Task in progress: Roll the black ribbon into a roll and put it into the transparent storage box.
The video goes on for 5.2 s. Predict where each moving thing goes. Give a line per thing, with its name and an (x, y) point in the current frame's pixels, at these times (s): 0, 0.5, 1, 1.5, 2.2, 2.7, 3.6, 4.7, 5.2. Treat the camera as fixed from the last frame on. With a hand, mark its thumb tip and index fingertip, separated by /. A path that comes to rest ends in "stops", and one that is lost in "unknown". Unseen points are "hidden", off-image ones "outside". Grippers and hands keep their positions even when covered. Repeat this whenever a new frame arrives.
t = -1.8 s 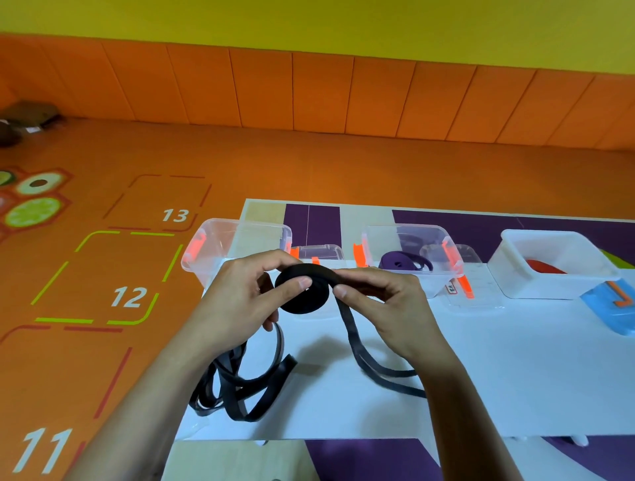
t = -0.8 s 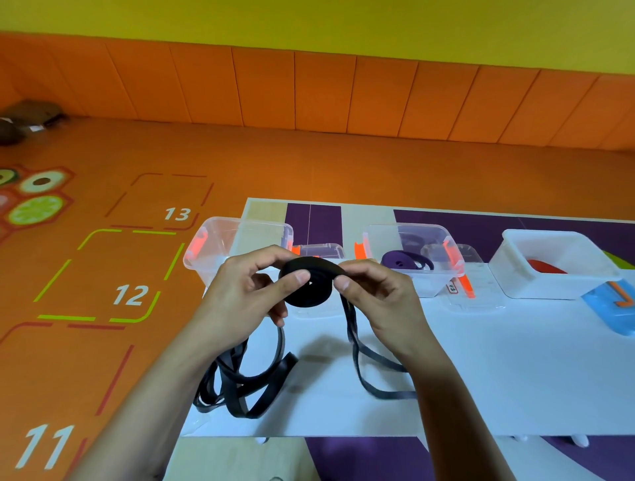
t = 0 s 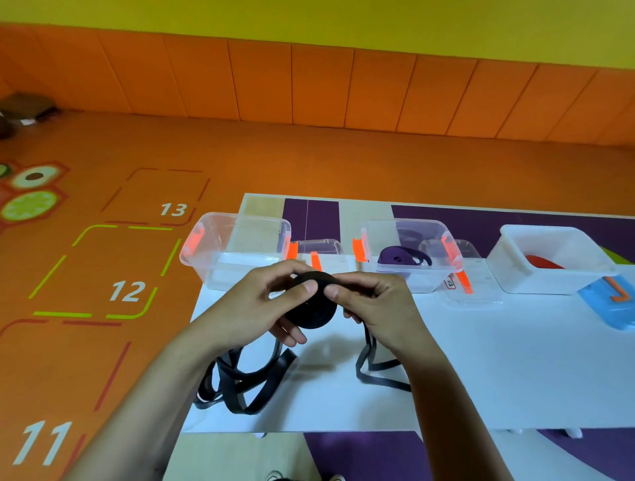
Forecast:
narrow black ribbon: (314, 301) (311, 267) (307, 292) (318, 260) (312, 285) (324, 276) (327, 277) (324, 288) (320, 285)
left hand: (310, 283)/(321, 278) (291, 256)/(302, 257) (307, 284)/(311, 281) (299, 261)/(302, 259) (305, 278)/(308, 274) (305, 274)/(307, 276) (305, 276)/(305, 273) (308, 284)/(304, 281) (300, 276)/(300, 270)
right hand: (329, 289)/(326, 280) (334, 274)/(327, 265) (327, 288)/(322, 276) (338, 263)/(334, 249) (327, 282)/(323, 268) (345, 272)/(342, 259) (349, 274)/(347, 258) (348, 283)/(345, 268) (338, 277)/(335, 265)

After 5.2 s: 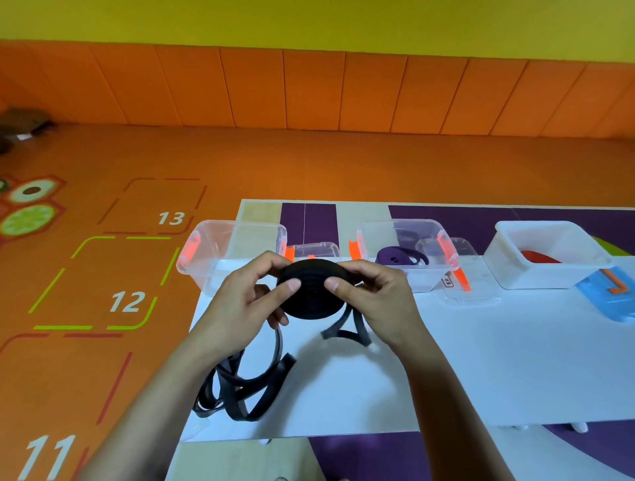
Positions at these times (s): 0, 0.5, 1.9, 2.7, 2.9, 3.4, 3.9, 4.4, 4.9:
narrow black ribbon: (314, 290) (306, 270) (265, 247) (286, 267) (291, 279) (294, 267) (300, 312) (303, 273) (315, 288)
left hand: (293, 281)/(293, 276) (282, 270)/(282, 268) (244, 251)/(239, 249) (266, 271)/(263, 261) (274, 283)/(268, 276) (269, 274)/(265, 268) (291, 292)/(292, 281) (272, 268)/(270, 270) (293, 281)/(289, 275)
right hand: (330, 280)/(328, 269) (333, 268)/(332, 257) (340, 341)/(339, 328) (355, 320)/(358, 279) (344, 259)/(339, 239) (327, 268)/(321, 259) (325, 288)/(316, 285) (339, 277)/(333, 272) (350, 277)/(341, 271)

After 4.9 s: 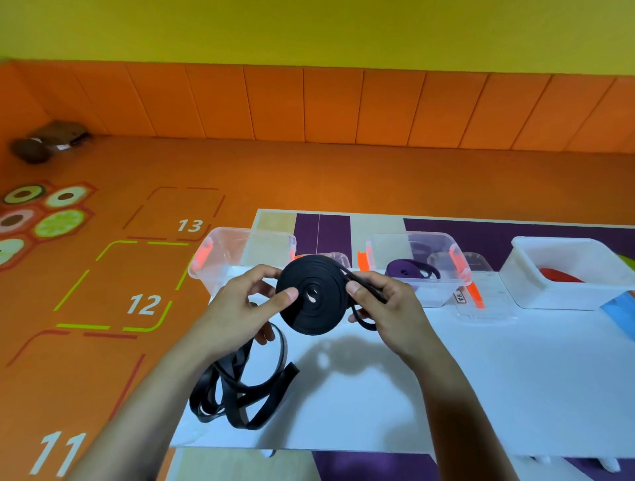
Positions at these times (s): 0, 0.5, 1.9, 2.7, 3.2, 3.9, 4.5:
narrow black ribbon: (314, 295) (326, 283) (249, 254) (256, 280) (253, 270) (251, 277) (251, 277)
wide black ribbon: (242, 388) (242, 388) (242, 388) (242, 388) (242, 388) (254, 393) (240, 383)
left hand: (292, 287)/(289, 281) (305, 283)/(310, 287) (233, 255)/(230, 249) (240, 285)/(241, 283) (243, 270)/(246, 271) (229, 341)/(233, 336) (228, 450)/(233, 408)
right hand: (350, 286)/(341, 279) (362, 280)/(346, 269) (263, 260)/(263, 252) (256, 278)/(270, 285) (250, 270)/(264, 272) (261, 327)/(259, 316) (276, 404)/(281, 403)

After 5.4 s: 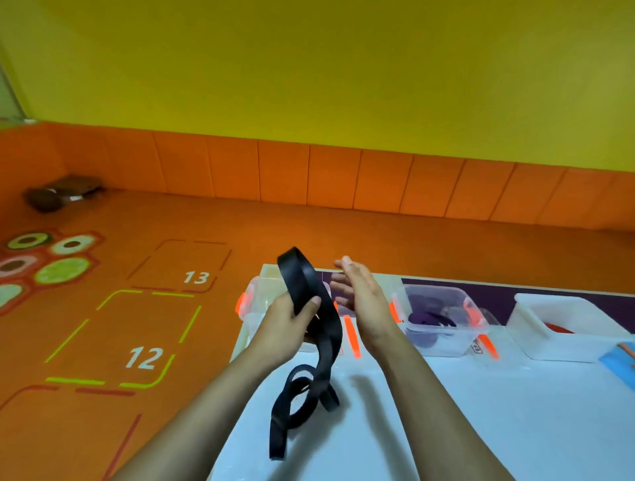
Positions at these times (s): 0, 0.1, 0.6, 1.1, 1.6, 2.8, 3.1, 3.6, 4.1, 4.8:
wide black ribbon: (316, 347) (323, 339) (316, 355) (371, 362) (369, 377) (305, 346) (307, 363) (317, 349) (325, 351) (321, 356)
left hand: (313, 298)/(321, 304) (308, 280)/(316, 286) (250, 272)/(249, 271) (295, 343)/(300, 338) (296, 336)/(306, 336) (305, 324)/(314, 334) (322, 334)/(313, 340) (308, 329)/(310, 324) (313, 342)/(325, 327) (320, 347)/(325, 357)
right hand: (339, 259)/(330, 267) (325, 285)/(315, 284) (369, 404)/(368, 405) (487, 357)/(478, 335) (455, 359)/(446, 327) (321, 332)/(312, 340) (318, 348)/(308, 356) (313, 360)/(311, 329) (334, 362)/(316, 342) (322, 374)/(320, 332)

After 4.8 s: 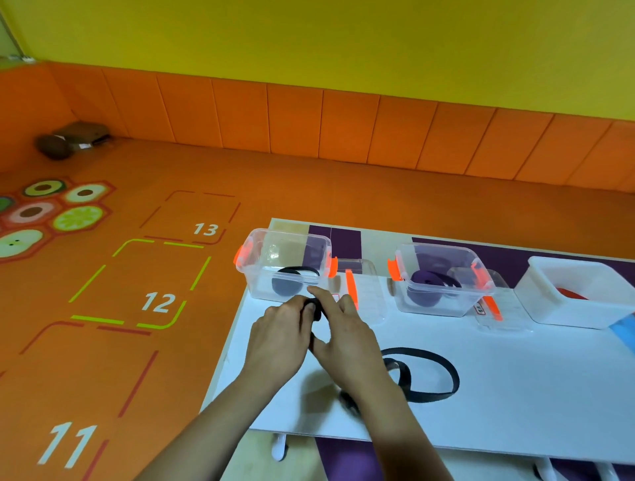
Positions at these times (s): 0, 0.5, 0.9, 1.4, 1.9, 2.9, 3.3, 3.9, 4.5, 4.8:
wide black ribbon: (315, 310) (309, 318) (327, 321) (316, 296) (282, 311) (281, 275) (291, 282) (290, 280) (290, 296) (288, 280)
left hand: (306, 303)/(312, 312) (311, 324)/(315, 322) (328, 323)/(329, 314) (325, 296)/(319, 300) (287, 318)/(291, 311) (274, 276)/(278, 267) (287, 284)/(284, 274) (284, 282)/(287, 272) (287, 292)/(289, 278) (282, 281)/(286, 267)
right hand: (307, 329)/(307, 287) (309, 319)/(286, 300) (321, 320)/(303, 295) (308, 307)/(312, 296) (275, 322)/(268, 282) (289, 286)/(285, 273) (297, 285)/(287, 280) (300, 288)/(299, 278) (297, 290)/(289, 288) (298, 278)/(288, 259)

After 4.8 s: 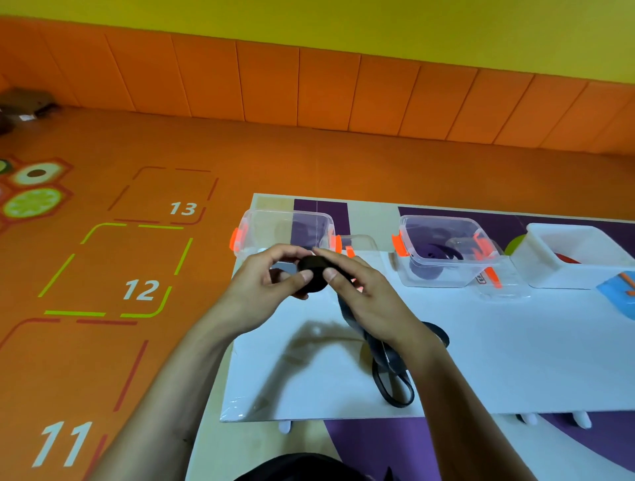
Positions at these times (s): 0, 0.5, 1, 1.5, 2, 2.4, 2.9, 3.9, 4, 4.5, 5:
wide black ribbon: (315, 273) (326, 258) (321, 280) (323, 266) (318, 270) (317, 261) (316, 276) (316, 293) (316, 277) (318, 278) (313, 267)
left hand: (306, 275)/(309, 258) (318, 270)/(317, 255) (313, 276)/(316, 267) (319, 277)/(317, 264) (314, 269)/(313, 257) (311, 265)/(310, 256) (307, 270)/(309, 258) (312, 280)/(312, 270) (305, 268)/(303, 260) (303, 270)/(304, 263) (306, 261)/(303, 250)
right hand: (327, 271)/(313, 249) (333, 258)/(324, 249) (326, 274)/(317, 268) (339, 267)/(328, 262) (329, 265)/(327, 259) (331, 258)/(321, 252) (322, 275)/(317, 264) (324, 294)/(325, 287) (331, 285)/(331, 282) (331, 272)/(324, 270) (326, 263)/(314, 263)

